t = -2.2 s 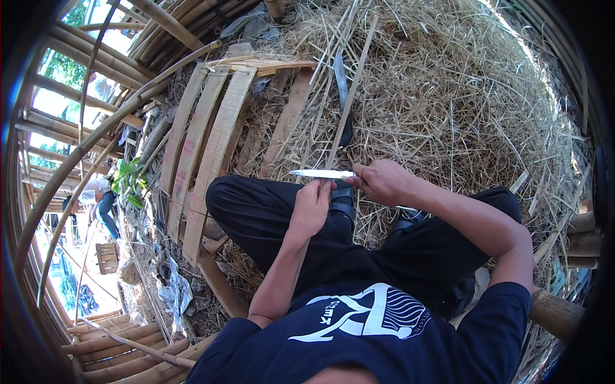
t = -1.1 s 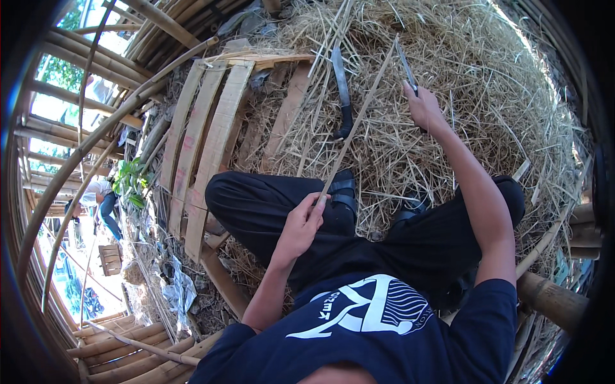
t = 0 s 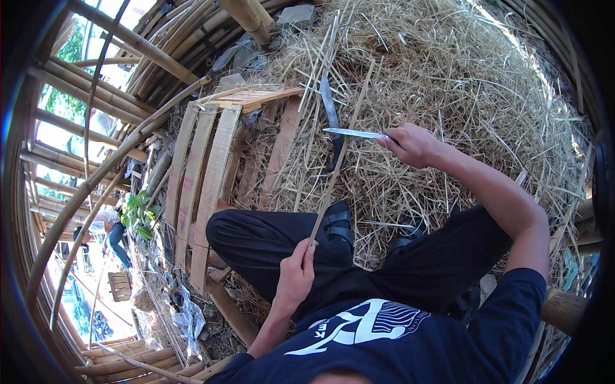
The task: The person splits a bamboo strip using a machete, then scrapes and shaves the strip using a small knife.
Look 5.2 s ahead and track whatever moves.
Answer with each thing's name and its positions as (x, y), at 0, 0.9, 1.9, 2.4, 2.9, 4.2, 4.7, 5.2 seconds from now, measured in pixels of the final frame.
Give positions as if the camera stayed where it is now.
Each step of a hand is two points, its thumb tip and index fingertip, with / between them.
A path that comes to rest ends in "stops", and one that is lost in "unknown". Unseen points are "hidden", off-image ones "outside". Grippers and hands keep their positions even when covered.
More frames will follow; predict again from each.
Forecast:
small knife with black handle: (365, 134) (432, 83) (372, 101) (367, 110) (387, 90) (388, 84) (333, 169) (338, 177)
long thin bamboo strip: (333, 179) (331, 198) (327, 197) (327, 193) (331, 188) (330, 172) (332, 170) (334, 173)
left hand: (313, 250)/(314, 244) (314, 267)/(318, 264) (326, 233)/(320, 246) (325, 219)/(322, 228) (327, 219)/(324, 229) (350, 179)/(336, 162) (329, 181)/(332, 185) (333, 191)/(330, 196)
right hand: (381, 141)/(395, 146) (440, 90)/(450, 102) (384, 113)/(399, 120) (383, 122)/(397, 116) (387, 112)/(416, 116) (403, 104)/(413, 113) (352, 173)/(368, 176) (354, 176)/(369, 174)

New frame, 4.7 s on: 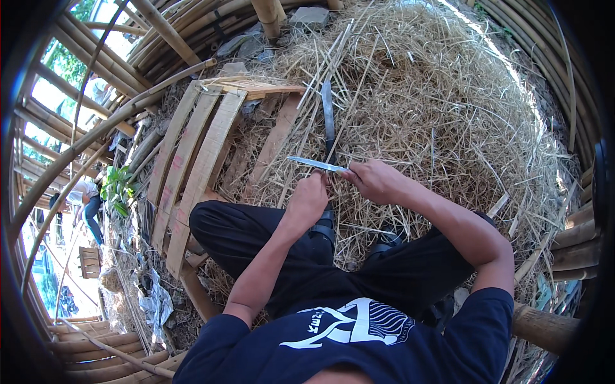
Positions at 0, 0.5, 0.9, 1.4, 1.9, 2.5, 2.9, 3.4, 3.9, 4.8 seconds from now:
small knife with black handle: (327, 166) (329, 175) (333, 171) (383, 121) (456, 97) (327, 187) (345, 164) (413, 92) (327, 175) (421, 94)
long thin bamboo strip: (325, 167) (326, 171) (323, 173) (339, 193) (305, 220) (327, 179) (321, 198) (307, 200) (317, 182) (328, 200)
left hand: (321, 177)/(323, 182) (323, 188)/(318, 193) (319, 190)/(315, 197) (323, 234)/(320, 240) (292, 267)/(291, 274) (321, 205)/(315, 214) (313, 231)/(306, 238) (295, 248)/(291, 257) (307, 213)/(310, 202) (297, 256)/(307, 243)
right hand: (346, 173)/(359, 178) (345, 176)/(360, 177) (349, 171)/(367, 170) (394, 125)/(409, 135) (456, 104)/(463, 117) (345, 191)/(360, 193) (364, 164)/(377, 170) (419, 105)/(427, 125) (342, 183)/(358, 184) (427, 108)/(434, 123)

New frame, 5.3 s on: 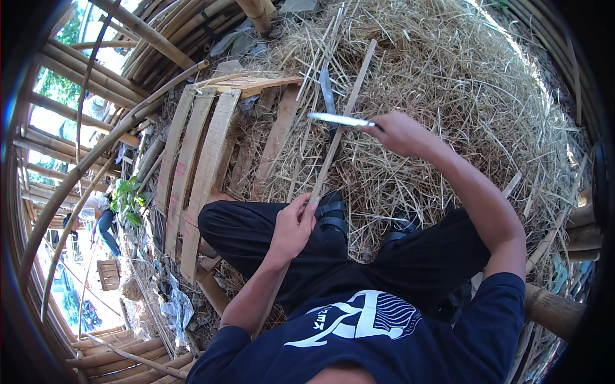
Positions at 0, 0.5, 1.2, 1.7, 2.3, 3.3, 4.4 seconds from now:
small knife with black handle: (348, 121) (331, 163) (362, 117) (364, 99) (313, 176) (357, 89) (329, 175)
long thin bamboo strip: (323, 173) (321, 175) (328, 171) (340, 168) (318, 158) (302, 162) (320, 170)
left hand: (315, 205)/(318, 200) (313, 203)/(311, 193) (319, 208)/(323, 193) (325, 210)/(333, 214) (314, 186)/(318, 186) (302, 190)/(305, 193) (312, 197)/(306, 198)
right hand: (365, 126)/(382, 137) (352, 161)/(364, 162) (349, 119)/(358, 137) (359, 114)/(369, 130) (334, 182)/(345, 184) (376, 102)/(384, 110) (340, 177)/(358, 172)

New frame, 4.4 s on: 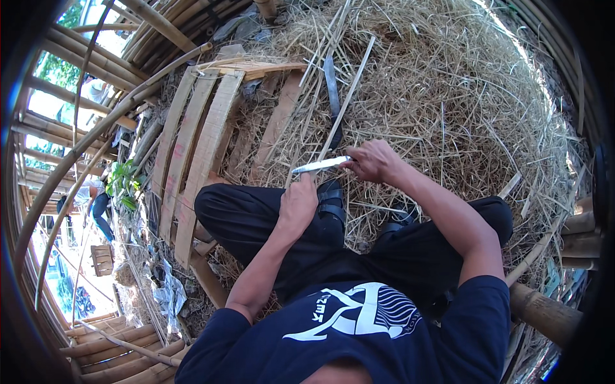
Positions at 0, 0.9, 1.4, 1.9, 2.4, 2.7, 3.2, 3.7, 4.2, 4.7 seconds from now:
small knife with black handle: (330, 162) (331, 158) (336, 162) (345, 163) (348, 160) (355, 135) (398, 90) (400, 85) (357, 129) (348, 157)
long thin bamboo strip: (321, 157) (326, 157) (334, 153) (335, 158) (329, 156) (326, 163) (342, 161) (350, 145) (333, 143) (340, 153)
left hand: (312, 184)/(305, 185) (325, 173)/(322, 182) (332, 167)/(326, 175) (331, 172)/(327, 180) (323, 180)/(318, 186) (323, 197)/(317, 203) (319, 212)/(315, 217) (353, 178)/(342, 165) (337, 168)/(333, 151) (329, 186)/(330, 166)
right hand: (341, 165)/(359, 161) (349, 169)/(360, 169) (356, 171)/(364, 170) (359, 161)/(365, 160) (364, 155)/(368, 157) (379, 137)/(385, 139) (402, 108)/(408, 117) (390, 101)/(404, 122) (367, 142)/(380, 149) (364, 159)/(371, 159)

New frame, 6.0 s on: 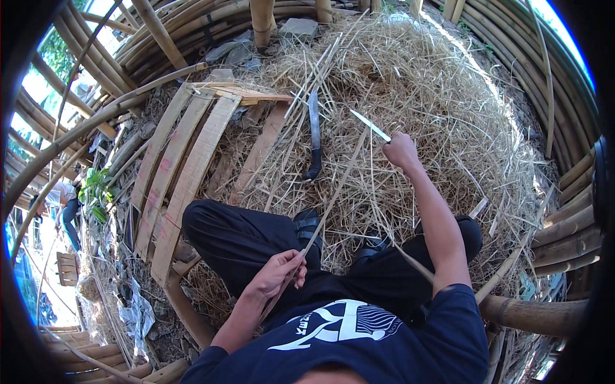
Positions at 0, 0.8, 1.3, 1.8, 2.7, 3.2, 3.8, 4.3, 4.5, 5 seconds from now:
small knife with black handle: (378, 131) (422, 104) (340, 155) (350, 150) (342, 166) (383, 123) (431, 110) (358, 142) (368, 134) (396, 114)
long thin bamboo strip: (314, 235) (312, 220) (318, 174) (316, 182) (321, 185) (313, 206) (300, 211) (308, 192) (316, 195) (328, 190)
left hand: (299, 251)/(304, 263) (300, 243)/(304, 251) (313, 190)/(317, 193) (312, 198)/(318, 203) (314, 201)/(319, 201) (301, 232)/(308, 232) (283, 248)/(290, 248) (291, 225)/(293, 220) (299, 227)/(301, 221) (298, 238)/(303, 244)
right hand: (389, 145)/(395, 147) (429, 121)/(434, 123) (359, 163)/(365, 167) (370, 152)/(374, 152) (359, 173)/(364, 172) (393, 139)/(398, 141) (432, 126)/(436, 129) (348, 150)/(358, 158) (347, 142)/(348, 152) (373, 115)/(378, 128)

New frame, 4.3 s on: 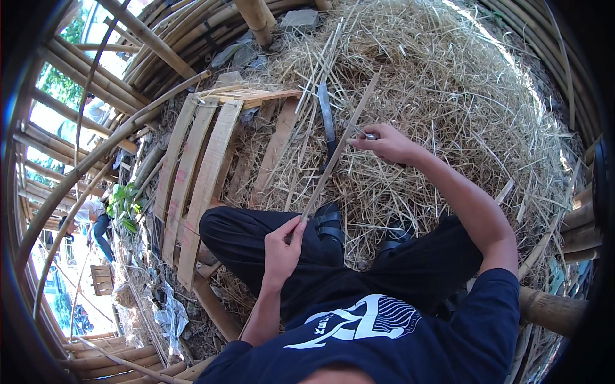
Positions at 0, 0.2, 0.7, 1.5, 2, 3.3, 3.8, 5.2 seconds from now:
small knife with black handle: (363, 132) (372, 122) (399, 97) (338, 176) (395, 115) (360, 131) (333, 172) (383, 114)
long thin bamboo strip: (318, 190) (324, 193) (335, 187) (330, 180) (338, 194) (324, 187) (318, 177) (342, 191)
left hand: (302, 225)/(306, 219) (310, 226)/(313, 220) (310, 238)/(317, 243) (328, 197)/(326, 199) (324, 227)/(323, 231) (323, 216)/(324, 227) (314, 198)/(321, 194) (332, 215)/(337, 207)
right hand: (353, 142)/(366, 149) (350, 134)/(354, 144) (375, 101)/(381, 115) (358, 182)/(365, 181) (408, 129)/(412, 130) (385, 139)/(388, 142) (357, 179)/(361, 177) (363, 125)/(368, 136)

